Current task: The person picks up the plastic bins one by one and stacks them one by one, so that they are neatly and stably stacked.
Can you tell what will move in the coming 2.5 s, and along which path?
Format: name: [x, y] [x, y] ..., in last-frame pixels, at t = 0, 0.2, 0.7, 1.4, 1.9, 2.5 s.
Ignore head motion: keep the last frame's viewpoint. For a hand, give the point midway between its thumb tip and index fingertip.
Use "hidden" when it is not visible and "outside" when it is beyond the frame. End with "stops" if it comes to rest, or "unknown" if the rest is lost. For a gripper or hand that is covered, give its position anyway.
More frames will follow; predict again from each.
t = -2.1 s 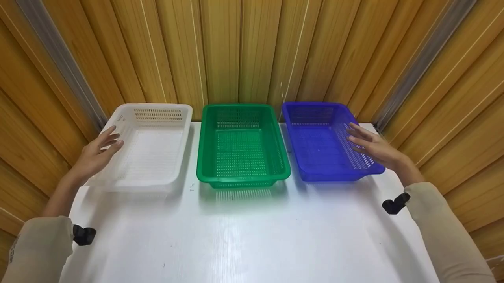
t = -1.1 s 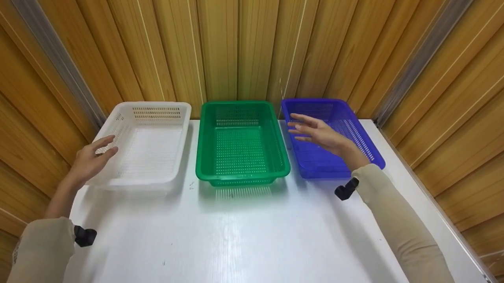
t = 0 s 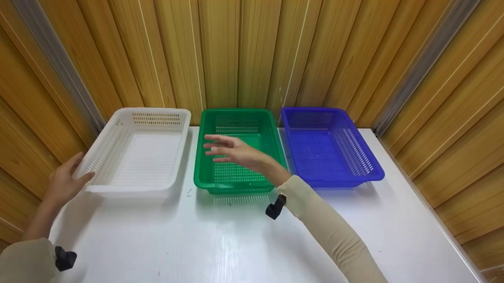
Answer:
right hand: [213, 147] [199, 153] [185, 162] [181, 165] [184, 164] [185, 156]

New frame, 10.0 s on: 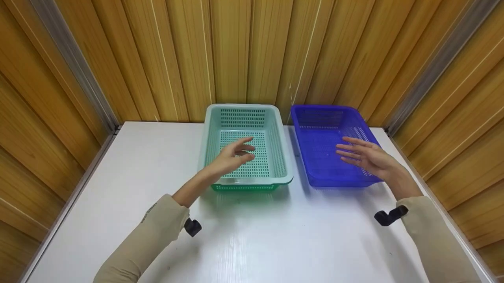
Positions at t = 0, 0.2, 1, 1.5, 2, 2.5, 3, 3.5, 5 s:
blue plastic basket: [337, 145] [337, 145] [337, 145] [337, 145] [337, 145] [337, 145] [338, 146] [340, 147] [357, 130]
left hand: [258, 149] [277, 153] [314, 162] [321, 170] [316, 168] [316, 170] [314, 166] [317, 168] [323, 144]
right hand: [350, 145] [364, 143] [397, 149] [399, 155] unknown

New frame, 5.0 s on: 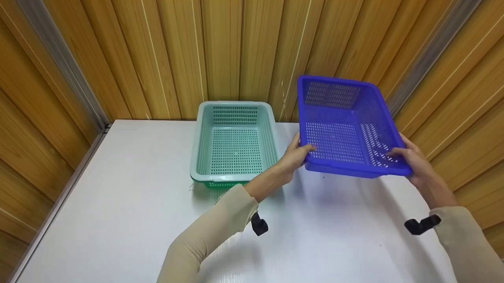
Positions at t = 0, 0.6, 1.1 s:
blue plastic basket: [347, 127] [337, 125] [326, 123]
left hand: [314, 141] [299, 138] [286, 137]

